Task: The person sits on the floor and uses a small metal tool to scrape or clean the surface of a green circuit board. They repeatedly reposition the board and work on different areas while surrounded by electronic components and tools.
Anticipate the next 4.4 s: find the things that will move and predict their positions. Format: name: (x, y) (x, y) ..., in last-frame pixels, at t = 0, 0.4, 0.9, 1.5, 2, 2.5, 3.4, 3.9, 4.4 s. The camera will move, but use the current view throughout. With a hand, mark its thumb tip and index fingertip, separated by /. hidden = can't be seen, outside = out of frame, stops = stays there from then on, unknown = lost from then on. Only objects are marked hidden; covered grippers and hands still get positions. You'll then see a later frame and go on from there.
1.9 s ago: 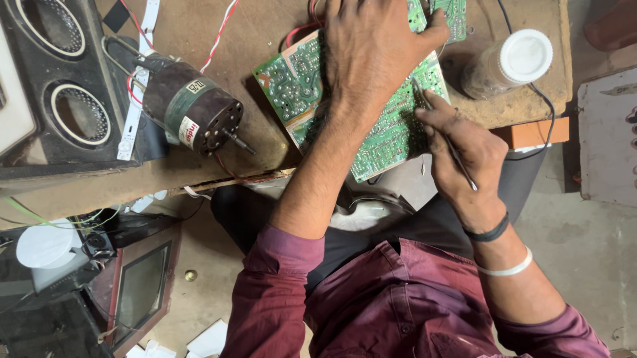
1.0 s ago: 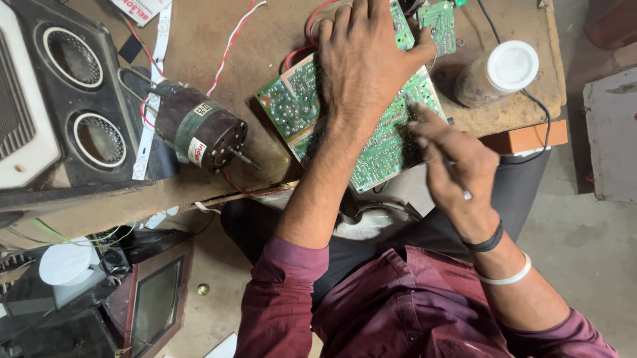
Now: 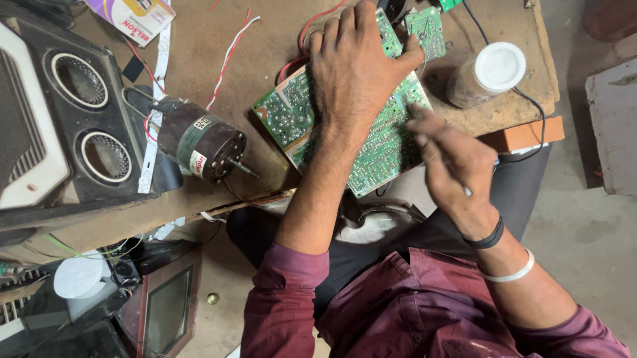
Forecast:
large green circuit board: (350, 102) (349, 103) (349, 103) (350, 101) (349, 102) (349, 102) (350, 104) (348, 104) (340, 111)
thin metal scraping tool: (440, 151) (426, 150) (438, 153) (427, 152) (431, 152) (441, 144) (432, 150) (433, 149) (429, 156)
left hand: (410, 33)/outside (411, 32)/(368, 4) (411, 29)/(370, 12) (416, 29)/(374, 12) (415, 29)/(374, 14) (416, 29)/(375, 14) (415, 31)/(372, 13) (413, 32)/(369, 11) (407, 45)/(365, 3)
right hand: (421, 140)/(413, 129) (417, 143)/(411, 134) (419, 140)/(413, 131) (422, 142)/(413, 133) (417, 140)/(412, 130) (423, 129)/(422, 116) (419, 134)/(419, 118) (419, 133)/(418, 120) (412, 141)/(408, 124)

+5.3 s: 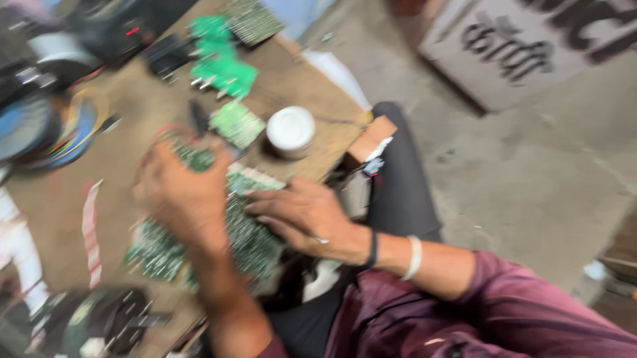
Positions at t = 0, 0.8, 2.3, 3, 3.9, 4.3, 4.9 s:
large green circuit board: (209, 227) (202, 212) (198, 211) (197, 208) (196, 211) (208, 220) (205, 227)
thin metal scraping tool: (284, 219) (282, 205) (278, 212) (278, 202) (280, 207) (298, 200) (244, 178)
left hand: (217, 145)/(177, 147) (206, 139)/(165, 146) (209, 135)/(159, 134) (207, 134)/(163, 141) (215, 136)/(174, 136) (216, 140)/(180, 144) (218, 148)/(176, 148)
right hand: (275, 211)/(262, 201) (258, 203)/(249, 196) (257, 206)/(248, 200) (257, 202)/(249, 197) (260, 209)/(250, 198) (283, 190)/(266, 190) (232, 185)/(221, 143)

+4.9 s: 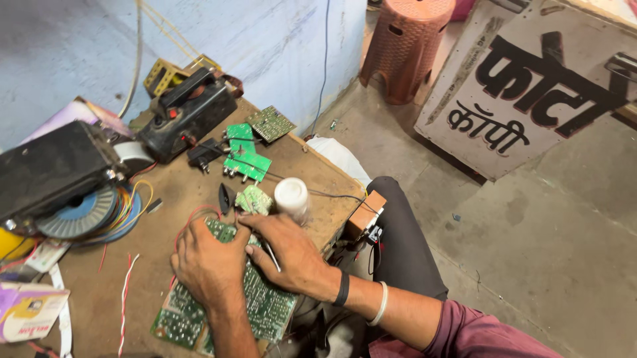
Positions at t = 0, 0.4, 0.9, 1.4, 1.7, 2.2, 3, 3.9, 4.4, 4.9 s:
large green circuit board: (229, 292) (232, 284) (234, 282) (235, 285) (235, 282) (225, 271) (220, 271) (220, 267) (217, 277) (219, 281)
thin metal scraping tool: (263, 245) (270, 232) (273, 229) (275, 236) (274, 234) (267, 235) (270, 233) (270, 223) (266, 234) (255, 235)
left hand: (241, 220)/(206, 224) (244, 216)/(209, 225) (242, 218)/(212, 233) (246, 213)/(211, 221) (245, 208)/(211, 214) (235, 205)/(198, 211) (233, 203)/(201, 213) (233, 204)/(196, 212) (232, 206)/(195, 213) (223, 209)/(184, 219)
right hand: (252, 252)/(243, 218) (262, 233)/(255, 221) (264, 233)/(258, 220) (263, 242)/(258, 222) (260, 241)/(256, 217) (251, 252)/(248, 221) (252, 227)/(249, 222) (254, 234)/(257, 219) (247, 239)/(244, 219) (243, 243)/(239, 219)

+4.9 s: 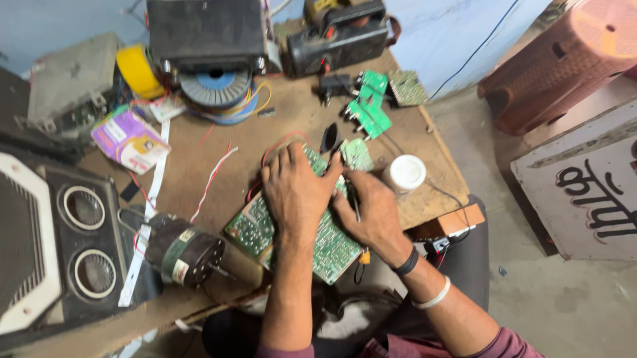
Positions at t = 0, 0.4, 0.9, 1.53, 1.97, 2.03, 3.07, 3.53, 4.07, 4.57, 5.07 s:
large green circuit board: (302, 217) (298, 217) (299, 218) (295, 208) (290, 202) (290, 203) hidden hidden (288, 195) stops
thin metal scraping tool: (351, 194) (355, 196) (353, 195) (378, 217) (388, 236) (382, 233) (351, 230) (356, 231) (354, 225) (354, 227) (357, 230)
left hand: (337, 155)/(300, 146) (338, 153)/(302, 148) (338, 153)/(302, 148) (328, 148)/(287, 141) (323, 141)/(282, 136) (323, 142)/(283, 136) unknown
right hand: (338, 195)/(344, 172) (337, 192)/(345, 173) (338, 192)/(346, 173) (378, 223)/(371, 185) (377, 229)/(374, 217) (369, 226)/(368, 213) (343, 227)/(333, 215) (345, 222)/(336, 212) stops

